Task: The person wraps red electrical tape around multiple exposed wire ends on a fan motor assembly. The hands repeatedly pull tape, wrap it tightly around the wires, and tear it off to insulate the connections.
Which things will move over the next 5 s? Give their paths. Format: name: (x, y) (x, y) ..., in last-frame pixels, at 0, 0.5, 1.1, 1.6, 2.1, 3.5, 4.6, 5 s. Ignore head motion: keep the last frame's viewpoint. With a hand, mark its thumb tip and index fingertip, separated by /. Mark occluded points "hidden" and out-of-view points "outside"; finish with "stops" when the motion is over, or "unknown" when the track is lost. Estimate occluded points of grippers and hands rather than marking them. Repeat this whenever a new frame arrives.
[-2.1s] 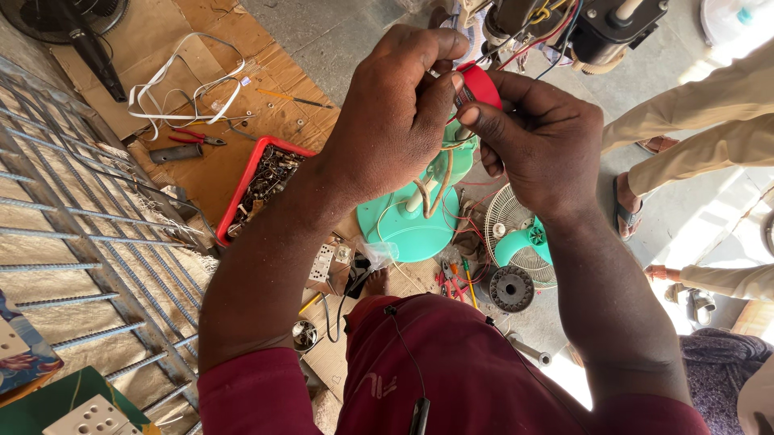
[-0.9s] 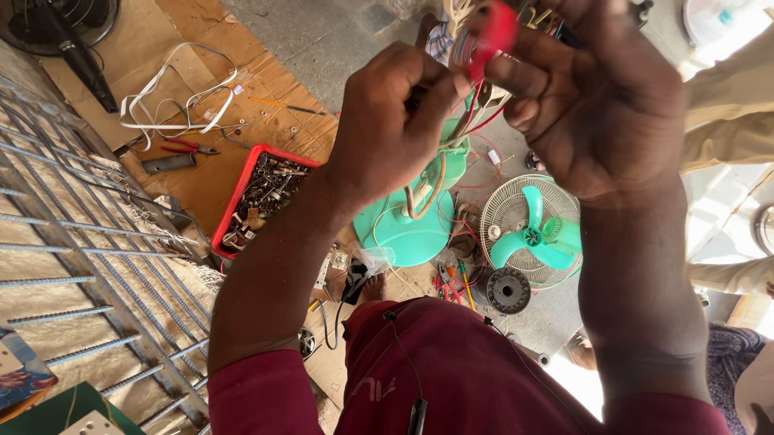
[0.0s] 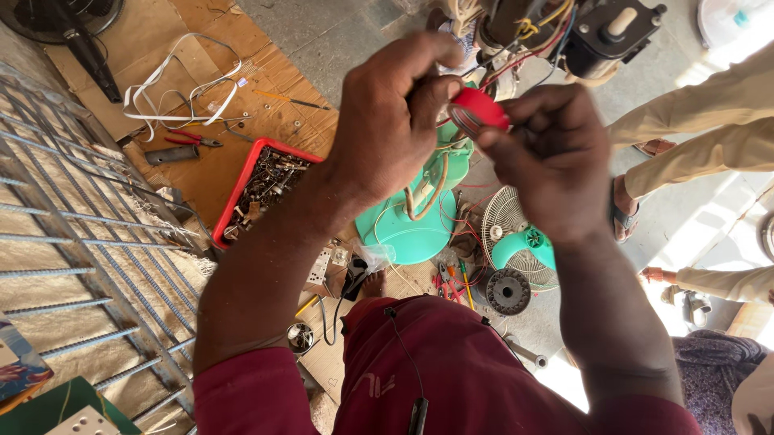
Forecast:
red electrical tape roll: (479, 111) (473, 92) (489, 116) (467, 109) (466, 113) (472, 116) (477, 116) (506, 89)
bundle of coloured fan motor wires: (484, 77) (494, 74) (472, 90) (467, 84) (467, 85) (471, 88) (480, 87) (469, 118)
left hand: (453, 76)/(454, 72) (453, 75)/(439, 117) (449, 98)/(443, 59) (436, 94)/(435, 74) (433, 83)/(433, 80) (435, 89)/(441, 90) (451, 90)/(453, 85) (448, 104)/(452, 100)
right hand: (490, 132)/(522, 114) (480, 126)/(524, 83) (489, 140)/(508, 111) (475, 137)/(482, 101) (474, 147)/(483, 110) (474, 143)/(500, 118) (479, 143)/(502, 117) (548, 129)/(579, 76)

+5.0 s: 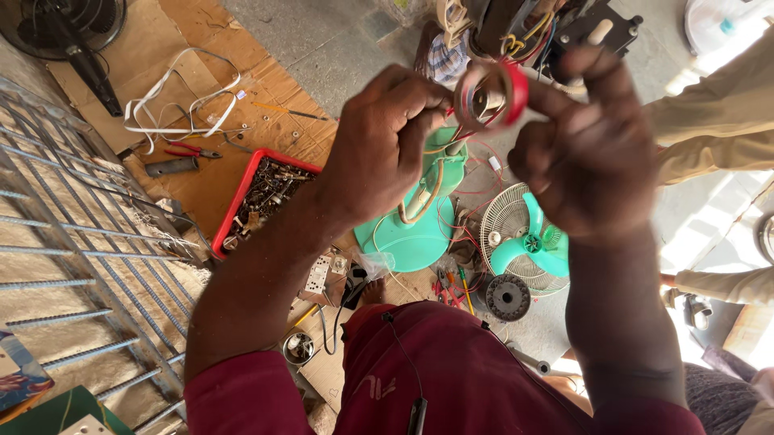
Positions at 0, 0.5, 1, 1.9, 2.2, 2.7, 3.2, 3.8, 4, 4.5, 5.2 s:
red electrical tape roll: (491, 94) (462, 112) (498, 85) (465, 111) (489, 103) (460, 105) (479, 42) (493, 102) (495, 100) (482, 51) (487, 74)
bundle of coloured fan motor wires: (457, 123) (478, 93) (465, 125) (470, 87) (455, 118) (464, 85) (453, 114) (491, 79) (466, 80) (439, 102) (444, 106)
left hand: (437, 110)/(441, 107) (445, 97)/(424, 110) (443, 104)/(448, 102) (434, 89)/(441, 80) (440, 101)/(444, 102) (442, 90)/(429, 108) (435, 97)/(430, 107) (471, 82)/(478, 62) (441, 87)/(446, 72) (439, 70)/(429, 92) (433, 93)/(439, 93)
right hand: (533, 133)/(561, 80) (462, 137)/(491, 103) (530, 136)/(570, 92) (470, 143)/(495, 115) (525, 107)/(544, 73) (452, 132)/(480, 97) (555, 81)/(547, 44) (475, 121)/(496, 87) (478, 120)/(498, 90) (510, 95)/(534, 52) (539, 86)/(562, 59)

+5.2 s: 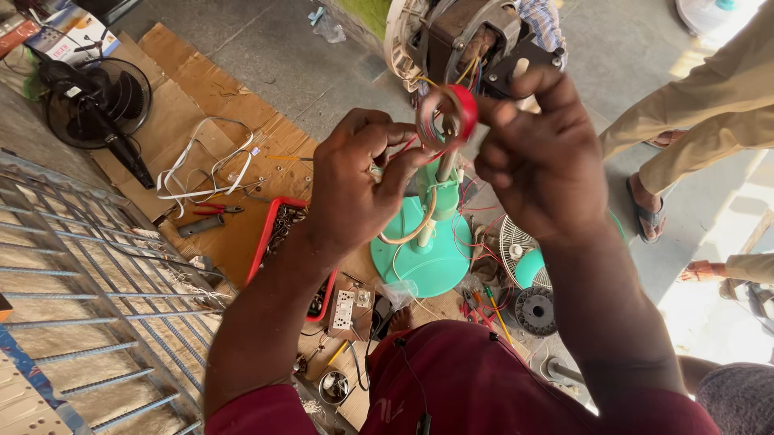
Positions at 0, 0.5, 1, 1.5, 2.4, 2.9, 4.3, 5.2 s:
red electrical tape roll: (446, 117) (428, 141) (419, 67) (420, 149) (409, 149) (384, 127) (385, 142) (421, 155)
bundle of coloured fan motor wires: (417, 147) (413, 161) (433, 131) (423, 134) (424, 132) (410, 151) (412, 158) (403, 140)
left hand: (406, 137)/(411, 136) (403, 123)/(395, 144) (417, 113)/(417, 121) (396, 126)/(401, 121) (390, 127)/(395, 125) (385, 140)/(392, 139) (388, 150)/(394, 152) (380, 164)/(380, 151)
right hand: (492, 121)/(511, 93) (425, 159)/(449, 129) (482, 103)/(485, 61) (440, 127)/(428, 117) (443, 128)/(429, 121) (433, 144)/(412, 131) (440, 154)/(412, 138) (434, 138)/(425, 127)

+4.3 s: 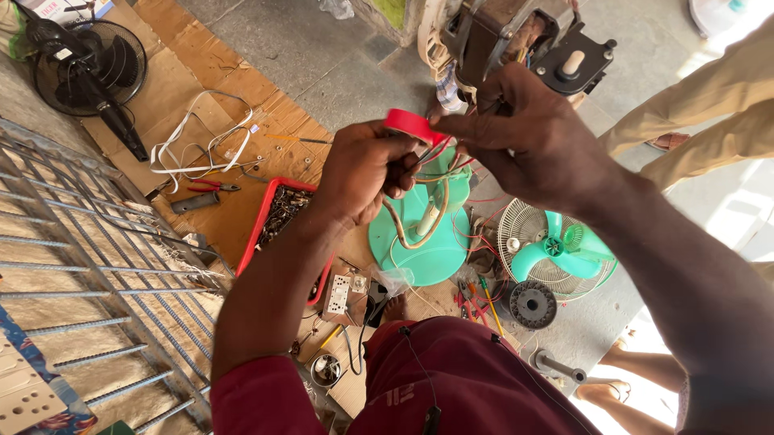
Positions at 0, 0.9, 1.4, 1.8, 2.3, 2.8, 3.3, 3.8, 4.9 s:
red electrical tape roll: (410, 127) (452, 143) (429, 155) (446, 149) (411, 148) (427, 113) (442, 177) (447, 166) (518, 54)
bundle of coloured fan motor wires: (441, 145) (433, 125) (456, 131) (451, 136) (448, 132) (448, 122) (451, 126) (452, 112) (433, 114)
left hand: (413, 135)/(417, 138) (406, 149)/(407, 136) (425, 144)/(432, 130) (415, 129)/(414, 116) (415, 137)/(419, 126) (439, 138)/(440, 122) (438, 146)/(437, 148) (441, 127)/(439, 134) (414, 116)/(412, 124)
right hand: (470, 143)/(445, 124) (466, 126)/(458, 113) (468, 132)/(457, 119) (466, 139)/(451, 122) (462, 142)/(449, 129) (458, 136)/(448, 125) (464, 147)/(472, 129) (445, 158)/(450, 134) (483, 91)/(482, 79)

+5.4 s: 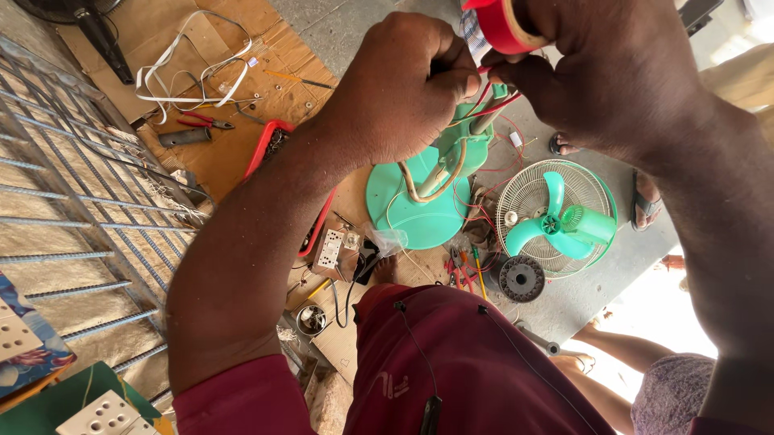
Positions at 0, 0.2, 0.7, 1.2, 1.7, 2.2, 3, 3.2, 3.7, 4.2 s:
red electrical tape roll: (508, 22) (515, 30) (531, 30) (534, 10) (585, 99) (613, 203) (633, 87) (661, 70) (681, 74) (728, 123)
bundle of coloured fan motor wires: (486, 87) (484, 93) (465, 95) (437, 94) (465, 126) (511, 105) (579, 59) (604, 44) (554, 47) (607, 60)
left hand: (470, 79)/(458, 91) (469, 88)/(468, 95) (399, 56)/(402, 67) (302, 140)/(323, 134) (436, 158)/(449, 146) (496, 224)/(496, 218) (503, 286)/(518, 283) (508, 285)/(524, 282) (487, 65)/(495, 43) (602, 78)/(614, 60)
right hand: (499, 68)/(508, 35) (498, 72)/(524, 51) (512, 59)/(544, 63) (513, 56)/(512, 34) (475, 166)/(500, 121) (557, 217)/(563, 191) (529, 101)/(582, 87) (544, 70)/(604, 70) (592, 76)/(625, 81) (604, 104)/(659, 114)

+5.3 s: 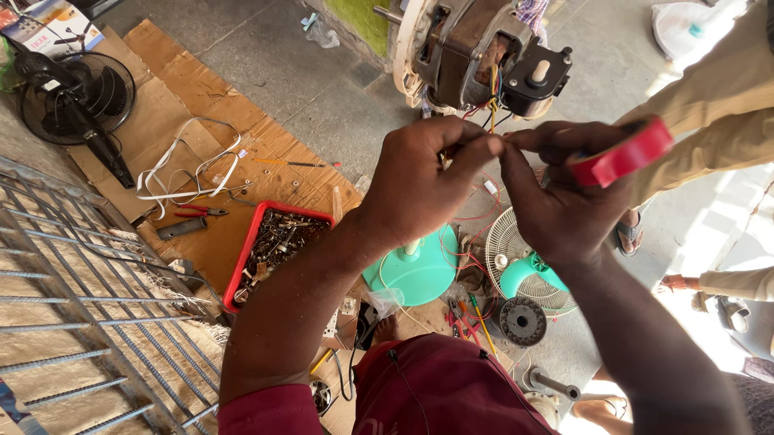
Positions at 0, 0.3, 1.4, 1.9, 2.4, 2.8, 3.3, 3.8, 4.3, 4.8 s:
red electrical tape roll: (622, 152) (617, 149) (539, 141) (570, 172) (581, 171) (527, 143) (569, 160) (583, 140) (596, 147) (584, 121)
left hand: (494, 145)/(493, 152) (491, 139)/(494, 145) (482, 142)/(482, 139) (485, 138)/(483, 144) (480, 134)/(476, 136) (484, 136)/(482, 136) (483, 133)/(481, 137) (493, 136)/(487, 141) (488, 142)/(489, 137) (469, 179)/(465, 147)
right hand: (508, 151)/(562, 137) (506, 152)/(560, 143) (503, 155)/(514, 148) (487, 153)/(518, 166) (482, 163)/(527, 166) (498, 151)/(507, 143) (498, 154)/(527, 170) (529, 136)/(542, 138) (514, 146)/(548, 149) (526, 133)/(545, 128)

